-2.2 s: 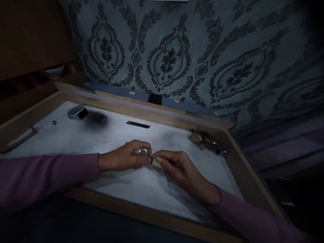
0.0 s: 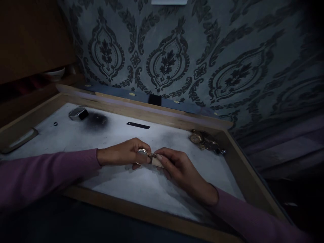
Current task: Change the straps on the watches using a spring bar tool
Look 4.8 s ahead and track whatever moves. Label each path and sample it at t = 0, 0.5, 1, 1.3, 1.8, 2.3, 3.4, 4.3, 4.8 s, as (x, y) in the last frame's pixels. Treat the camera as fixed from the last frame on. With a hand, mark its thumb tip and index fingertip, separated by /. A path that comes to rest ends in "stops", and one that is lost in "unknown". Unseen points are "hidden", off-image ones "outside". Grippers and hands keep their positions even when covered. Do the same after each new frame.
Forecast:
wristwatch with brown and tan leather strap: (143, 154) (144, 157) (142, 156) (146, 153) (139, 154) (134, 164) (140, 153) (138, 151) (137, 151)
thin metal spring bar tool: (153, 155) (155, 154) (155, 153) (167, 140) hidden hidden hidden hidden hidden
left hand: (153, 162)/(148, 165) (151, 170)/(148, 164) (149, 165)/(141, 164) (143, 160)/(139, 157) (131, 145)/(130, 143) (108, 153)/(113, 151) (134, 136)/(134, 139) (142, 131)/(135, 140) (141, 134)/(134, 143)
right hand: (155, 155)/(150, 160) (157, 154)/(151, 160) (157, 154)/(152, 159) (168, 142)/(164, 146) (169, 144)/(170, 135) unknown

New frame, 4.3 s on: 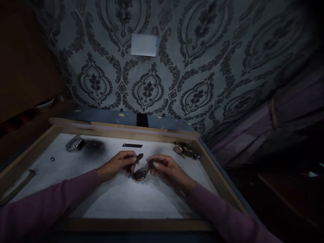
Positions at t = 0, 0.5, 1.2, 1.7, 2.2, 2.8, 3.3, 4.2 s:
left hand: (141, 158)/(135, 164) (140, 160)/(135, 167) (139, 161)/(135, 167) (142, 169)/(137, 173) (138, 169)/(136, 170) (141, 169)/(141, 165) (138, 163)/(139, 164) (139, 163)/(137, 166)
right hand: (152, 164)/(147, 161) (149, 166)/(146, 159) (147, 170)/(144, 161) (139, 175)/(142, 172) (141, 175)/(140, 173) (142, 168)/(142, 164) (142, 168)/(140, 161) (140, 172)/(138, 165)

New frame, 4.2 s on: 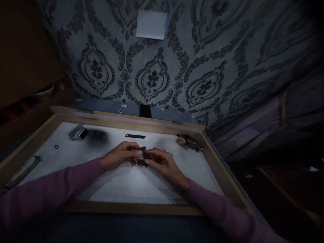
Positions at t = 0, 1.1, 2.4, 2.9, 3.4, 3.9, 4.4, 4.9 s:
left hand: (144, 153)/(141, 156) (143, 154)/(139, 158) (138, 145)/(137, 145) (141, 147)/(139, 150) (141, 155)/(141, 153) (141, 155)/(141, 154) (142, 152)/(143, 153) (142, 152)/(141, 153)
right hand: (144, 161)/(142, 155) (143, 161)/(142, 154) (146, 159)/(144, 154) (148, 157)/(145, 150) (151, 153)/(146, 147) (149, 155)/(146, 148) (148, 156)/(143, 147) (149, 155)/(146, 148)

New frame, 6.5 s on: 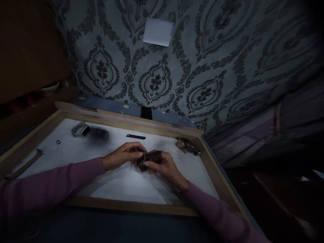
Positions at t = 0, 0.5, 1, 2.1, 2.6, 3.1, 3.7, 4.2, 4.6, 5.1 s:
wristwatch with brown and tan leather strap: (144, 163) (145, 163) (144, 164) (145, 167) (145, 167) (147, 168) stops
left hand: (146, 154)/(147, 154) (145, 158)/(145, 156) (148, 158)/(145, 156) (143, 157)/(141, 155) (143, 158)/(142, 156) (142, 163)/(142, 161) (143, 162)/(142, 159) (144, 163)/(144, 158) (143, 164)/(146, 159) (143, 163)/(148, 160)
right hand: (143, 163)/(144, 160) (144, 162)/(146, 157) (144, 163)/(143, 161) (143, 163)/(142, 160) (145, 160)/(146, 160) (143, 163)/(145, 165) (143, 162)/(145, 164) (143, 160)/(146, 165) stops

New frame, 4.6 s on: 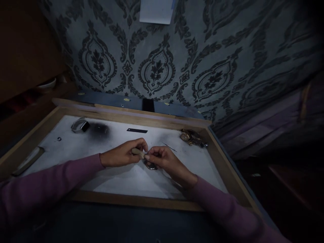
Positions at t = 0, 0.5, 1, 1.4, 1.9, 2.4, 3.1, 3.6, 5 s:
wristwatch with brown and tan leather strap: (149, 163) (149, 163) (149, 164) (144, 162) (144, 157) (145, 153) (141, 157) stops
left hand: (143, 159)/(146, 153) (142, 158)/(148, 154) (148, 159)/(146, 157) (147, 155)/(143, 159) (147, 153)/(142, 156) (143, 148)/(142, 149) (146, 150)/(141, 154) (147, 151)/(144, 152) (145, 151)/(142, 151)
right hand: (142, 155)/(147, 160) (143, 156)/(148, 161) (144, 158)/(146, 162) (146, 158)/(146, 159) (153, 146)/(153, 147) (146, 161)/(145, 154) (144, 158)/(143, 155) (144, 157)/(143, 153) (143, 157)/(141, 152)

